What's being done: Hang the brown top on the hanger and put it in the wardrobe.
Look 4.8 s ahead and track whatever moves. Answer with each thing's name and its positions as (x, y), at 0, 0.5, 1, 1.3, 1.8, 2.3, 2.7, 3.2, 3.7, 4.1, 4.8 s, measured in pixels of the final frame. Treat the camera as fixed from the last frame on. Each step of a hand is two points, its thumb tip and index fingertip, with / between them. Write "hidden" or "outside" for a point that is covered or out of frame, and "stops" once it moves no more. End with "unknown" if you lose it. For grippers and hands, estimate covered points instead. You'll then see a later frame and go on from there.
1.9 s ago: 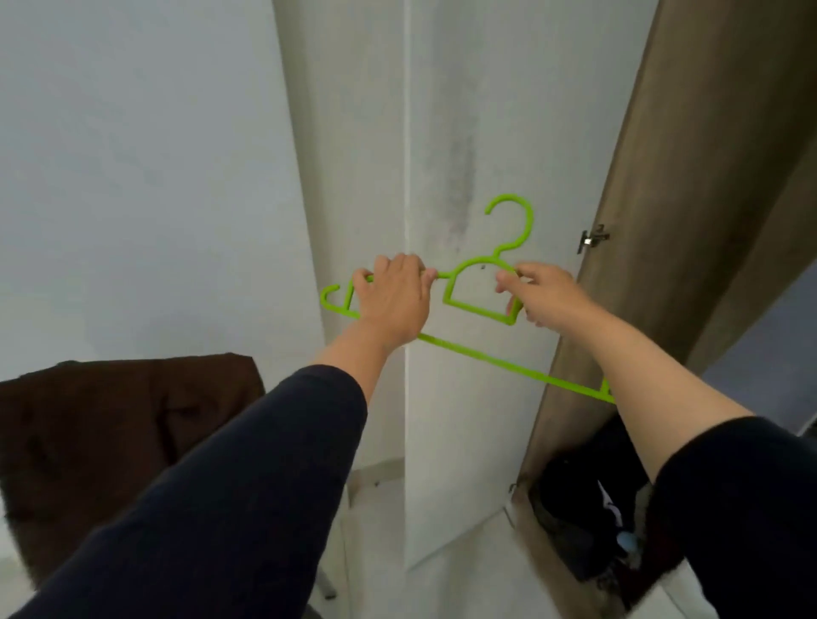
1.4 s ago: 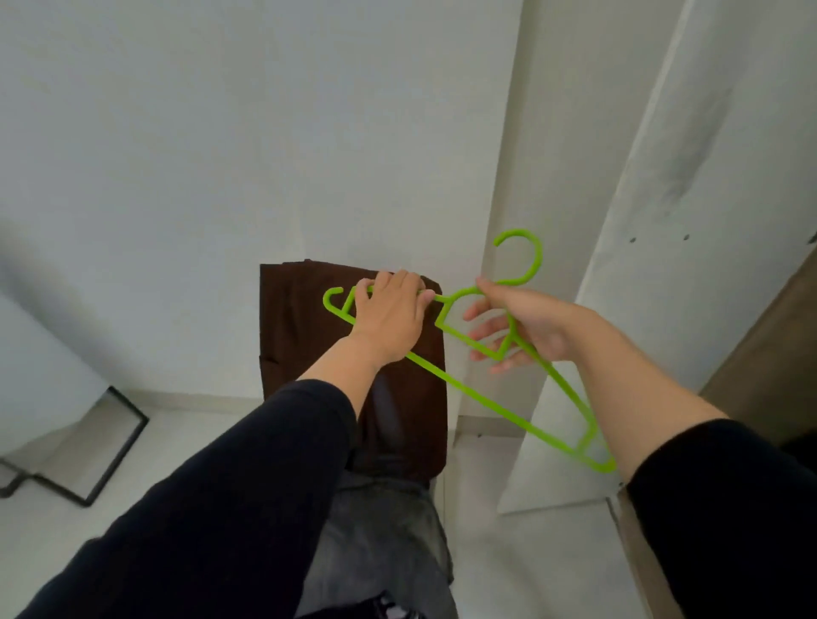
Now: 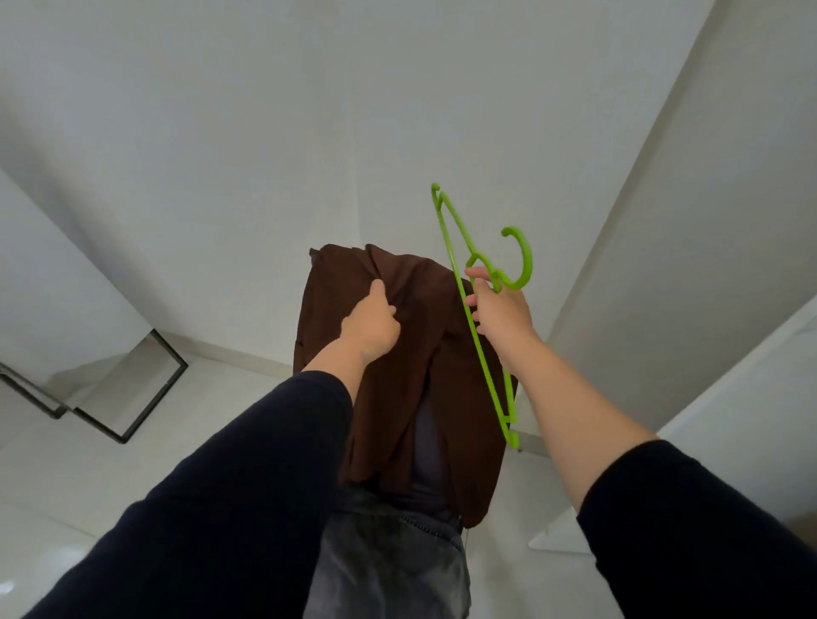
green plastic hanger: (477, 300) (466, 320) (505, 352) (504, 351) (487, 319) (535, 333) (547, 334) outside hidden hidden hidden
brown long-sleeved top: (402, 370) (388, 427) (434, 415) (441, 419) (422, 441) (437, 450) (423, 467) (510, 572) outside outside hidden
left hand: (387, 314)/(378, 281) (427, 382)/(428, 337) (413, 300)/(366, 283) (418, 329)/(436, 333) (436, 388)/(450, 392) (420, 318)/(425, 305) (446, 248)/(450, 251) (623, 334)/(617, 346) outside unknown
right hand: (478, 279)/(459, 273) (440, 324)/(455, 301) (484, 384)/(481, 349) (487, 369)/(486, 355) (463, 335)/(455, 309) (514, 361)/(500, 330) (532, 333)/(516, 335) outside unknown

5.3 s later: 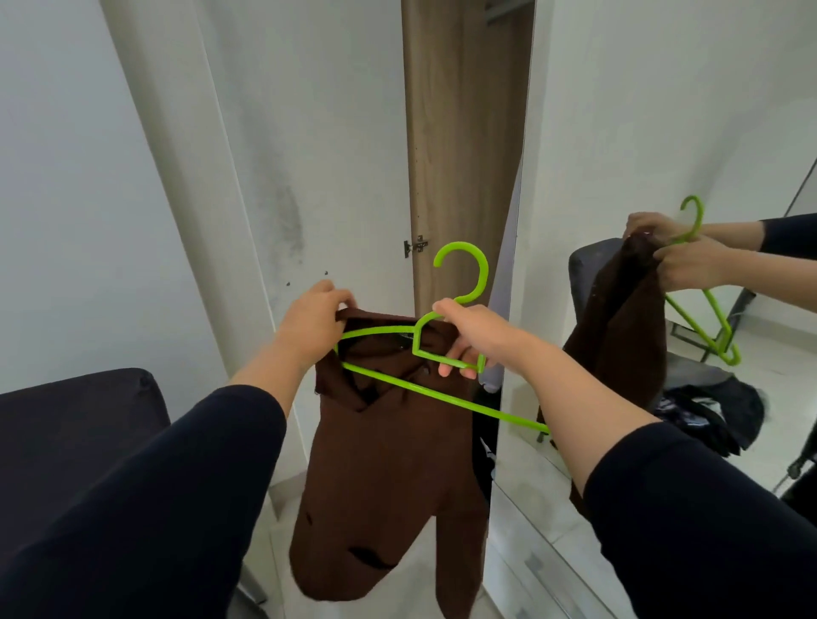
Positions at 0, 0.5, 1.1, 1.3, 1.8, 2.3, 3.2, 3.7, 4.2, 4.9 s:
green plastic hanger: (444, 360) (446, 358) (441, 346) (433, 347) (399, 307) (411, 280) (302, 290) (281, 297) (313, 296) (382, 266)
brown long-sleeved top: (389, 459) (415, 481) (372, 461) (374, 457) (362, 432) (341, 423) (353, 423) (347, 440) (336, 452) (392, 425)
left hand: (338, 316)/(353, 311) (308, 318)/(315, 308) (405, 305)/(418, 305) (396, 307)/(382, 315) (357, 268)/(351, 275) (381, 237)/(354, 251) (260, 281)/(268, 265) (235, 291)/(250, 268) (270, 279)/(281, 257) (347, 250)/(336, 236)
right hand: (434, 306)/(434, 330) (429, 299)/(440, 324) (439, 292)/(452, 323) (433, 291)/(442, 320) (409, 331)/(432, 307) (429, 362)/(443, 363) (444, 305)/(436, 293) (423, 281)/(417, 273) (408, 302)/(402, 276) (405, 227)/(402, 233)

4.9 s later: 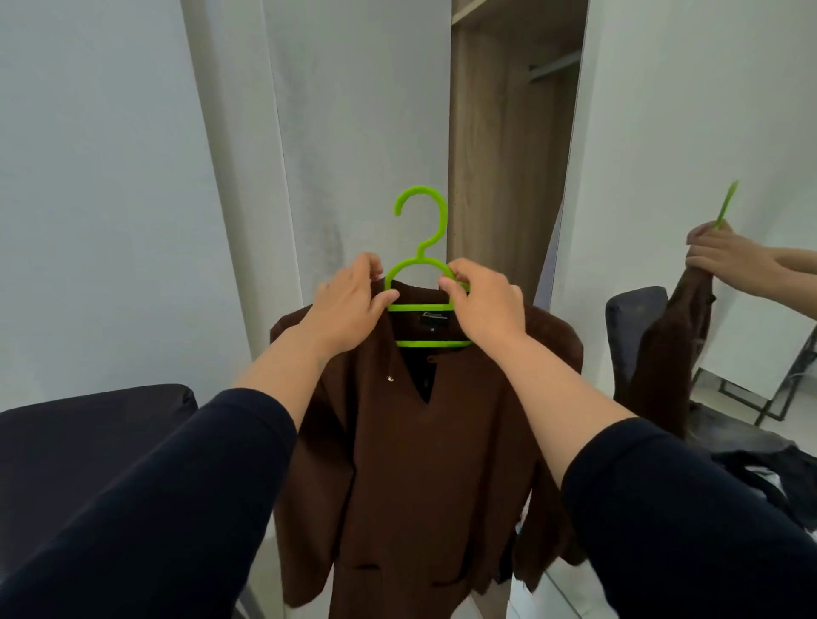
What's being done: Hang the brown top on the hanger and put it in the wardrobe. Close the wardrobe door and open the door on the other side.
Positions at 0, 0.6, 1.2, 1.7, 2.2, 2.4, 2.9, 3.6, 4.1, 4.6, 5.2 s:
green plastic hanger: (421, 306) (452, 296) (459, 233) (485, 201) (535, 175) (570, 110) (624, 38) (629, 65) (587, 92) (597, 82) (597, 82)
brown long-sleeved top: (421, 466) (458, 453) (457, 341) (488, 297) (537, 263) (545, 240) (578, 197) (594, 213) (542, 232) (522, 248) (522, 248)
left hand: (389, 290)/(380, 276) (386, 279)/(385, 283) (412, 222)/(410, 225) (457, 192)/(456, 190) (540, 155)/(543, 164) (560, 123)/(566, 131) (604, 61)/(603, 66) (610, 81)/(614, 92) (561, 117)/(567, 131) (419, 193)/(433, 182) (294, 200)/(286, 191)
right hand: (446, 272)/(442, 277) (477, 261)/(476, 265) (498, 209)/(507, 213) (506, 179)/(520, 180) (545, 164)/(551, 169) (575, 114)/(581, 107) (622, 93)/(633, 84) (627, 99)/(645, 71) (580, 145)/(588, 123) (468, 212)/(476, 182) (287, 257)/(326, 227)

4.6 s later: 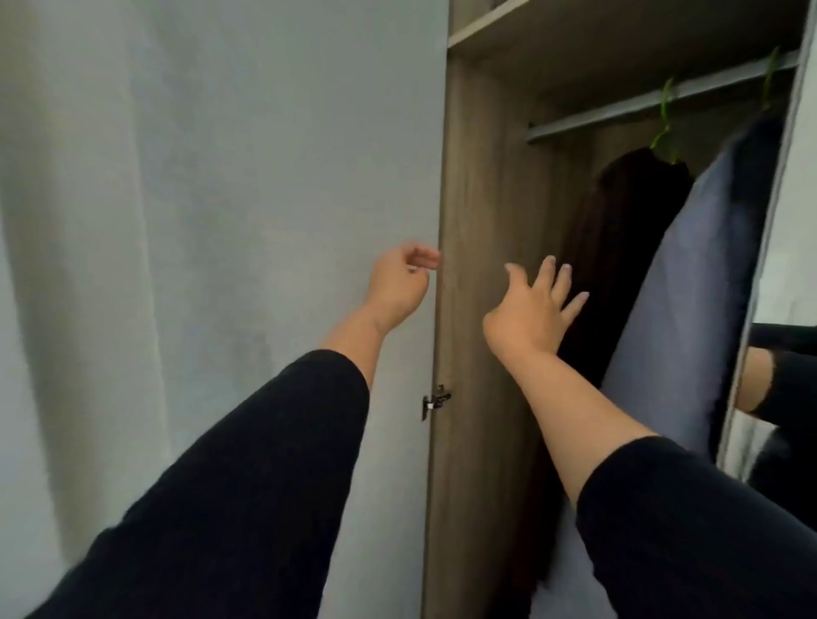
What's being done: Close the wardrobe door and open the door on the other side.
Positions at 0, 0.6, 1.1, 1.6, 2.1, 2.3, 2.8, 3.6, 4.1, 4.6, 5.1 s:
white wardrobe door: (294, 281) (294, 281) (295, 381) (464, 451) (534, 409) (543, 396) (522, 379) outside stops
left hand: (413, 277)/(438, 261) (159, 289)/(141, 268) (178, 325)/(177, 349) (495, 365)/(464, 343) (657, 426)/(648, 365) (711, 386)/(675, 343) (698, 461)/(675, 352) unknown
right hand: (501, 314)/(510, 265) (131, 411)/(234, 339) (173, 473)/(271, 406) (445, 573)/(471, 507) (753, 576)/(734, 484) (765, 589)/(755, 482) (784, 606)/(753, 511) unknown

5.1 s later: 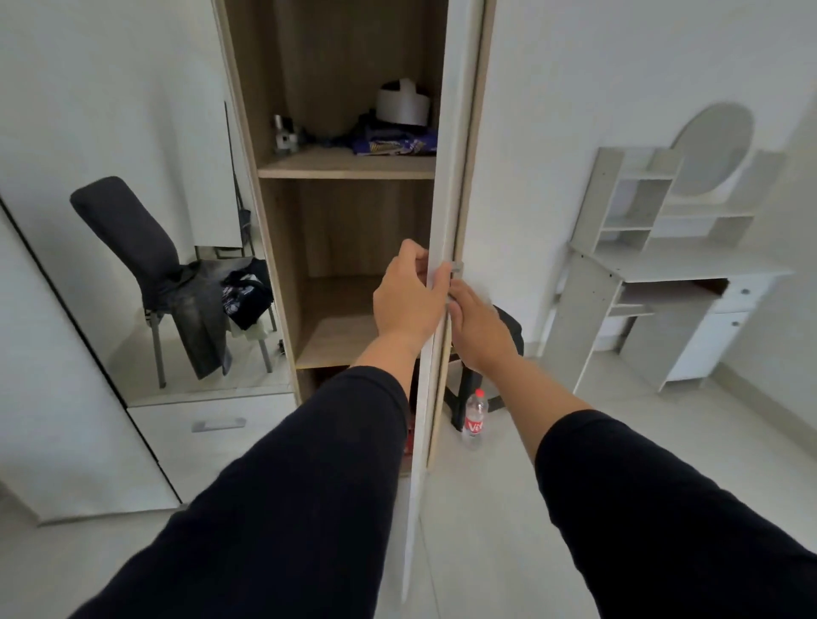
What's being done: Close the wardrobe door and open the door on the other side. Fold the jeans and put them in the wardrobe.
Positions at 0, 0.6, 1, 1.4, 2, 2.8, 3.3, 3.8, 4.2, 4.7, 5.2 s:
white wardrobe door: (443, 255) (556, 222) (562, 231) (540, 287) hidden hidden hidden hidden hidden hidden hidden
left hand: (449, 259)/(433, 261) (586, 264)/(563, 263) (583, 281)/(564, 273) (386, 400)/(399, 394) outside outside outside outside outside outside outside
right hand: (447, 299)/(441, 288) (557, 325)/(549, 292) (566, 362)/(580, 290) (473, 416)/(466, 363) outside outside outside outside outside outside outside

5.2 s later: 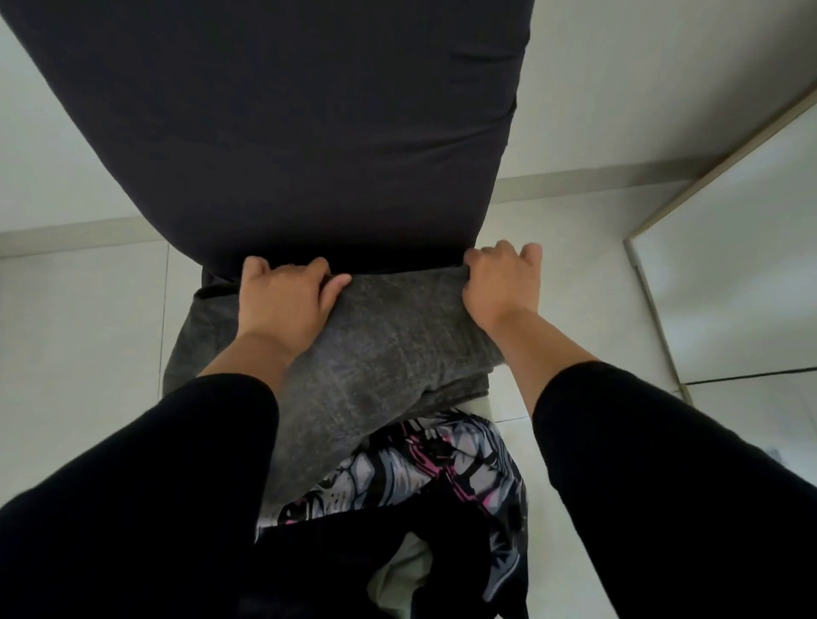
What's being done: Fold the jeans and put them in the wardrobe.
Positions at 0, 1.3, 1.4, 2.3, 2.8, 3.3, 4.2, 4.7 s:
grey jeans: (357, 357) (334, 331) (334, 330) (333, 324) (329, 353) (322, 347) (322, 371) (342, 381)
left hand: (339, 271)/(313, 288) (434, 296)/(419, 288) (435, 296)/(418, 287) (438, 274)/(423, 268) (462, 331)/(445, 300) (411, 305)/(390, 286) (460, 346)/(407, 307) (477, 411)/(443, 342)
right hand: (483, 271)/(468, 270) (523, 316)/(515, 320) (522, 311)/(526, 321) (534, 361)/(495, 368) (517, 373)/(509, 369) (492, 346)/(473, 342) (485, 366)/(460, 379) (576, 354)/(567, 357)

